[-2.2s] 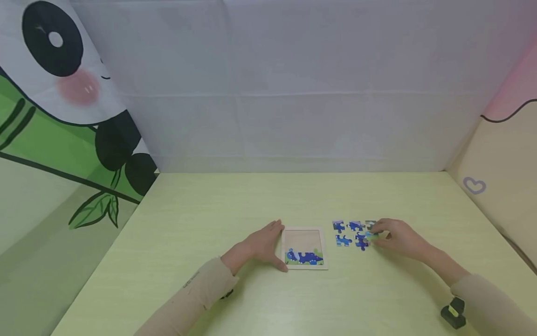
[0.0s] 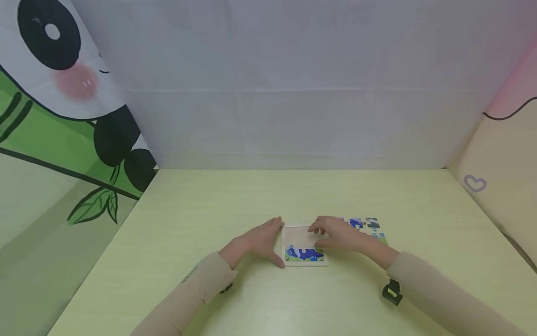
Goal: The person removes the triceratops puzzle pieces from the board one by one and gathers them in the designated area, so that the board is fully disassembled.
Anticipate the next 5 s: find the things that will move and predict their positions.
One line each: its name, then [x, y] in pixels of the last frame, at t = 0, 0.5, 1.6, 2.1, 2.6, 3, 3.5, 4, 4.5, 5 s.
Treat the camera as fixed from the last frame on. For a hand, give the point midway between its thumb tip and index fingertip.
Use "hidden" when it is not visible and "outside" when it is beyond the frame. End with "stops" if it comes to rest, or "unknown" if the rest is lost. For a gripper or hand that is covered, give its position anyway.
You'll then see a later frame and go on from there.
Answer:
blue and green corner puzzle piece with dinosaur face: [292, 253] [292, 253] [291, 253] [295, 248] [330, 246] [346, 251] [347, 253] stops
right hand: [303, 238] [285, 251] [283, 250] [286, 243] [321, 241] [337, 247] [337, 248] [338, 249] [335, 245] [308, 245]

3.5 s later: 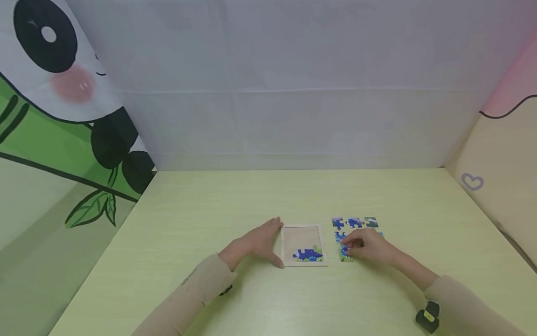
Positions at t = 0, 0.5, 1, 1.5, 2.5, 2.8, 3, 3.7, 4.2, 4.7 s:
dark blue edge puzzle piece: [304, 255] [304, 255] [304, 255] [304, 255] [303, 254] [302, 254] [301, 254] [318, 245] [351, 243] [364, 252]
right hand: [336, 248] [337, 248] [334, 245] [307, 246] [294, 254] [294, 255] [293, 253] [311, 243] [344, 242] [357, 249]

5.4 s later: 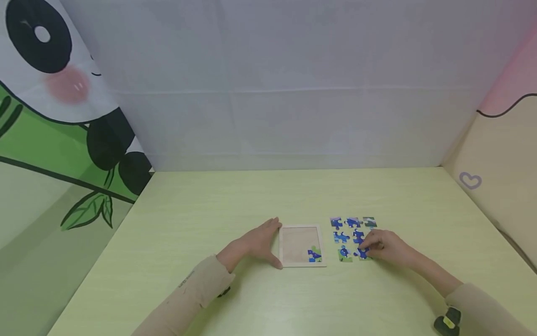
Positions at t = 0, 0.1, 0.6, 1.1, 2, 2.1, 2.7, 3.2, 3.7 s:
blue and green corner puzzle piece with dinosaur tail: [315, 255] [315, 255] [315, 255] [315, 255] [314, 254] [314, 254] [321, 251] [347, 242] [382, 249]
right hand: [354, 251] [354, 251] [348, 245] [316, 245] [307, 252] [307, 252] [312, 245] [340, 238] [373, 242]

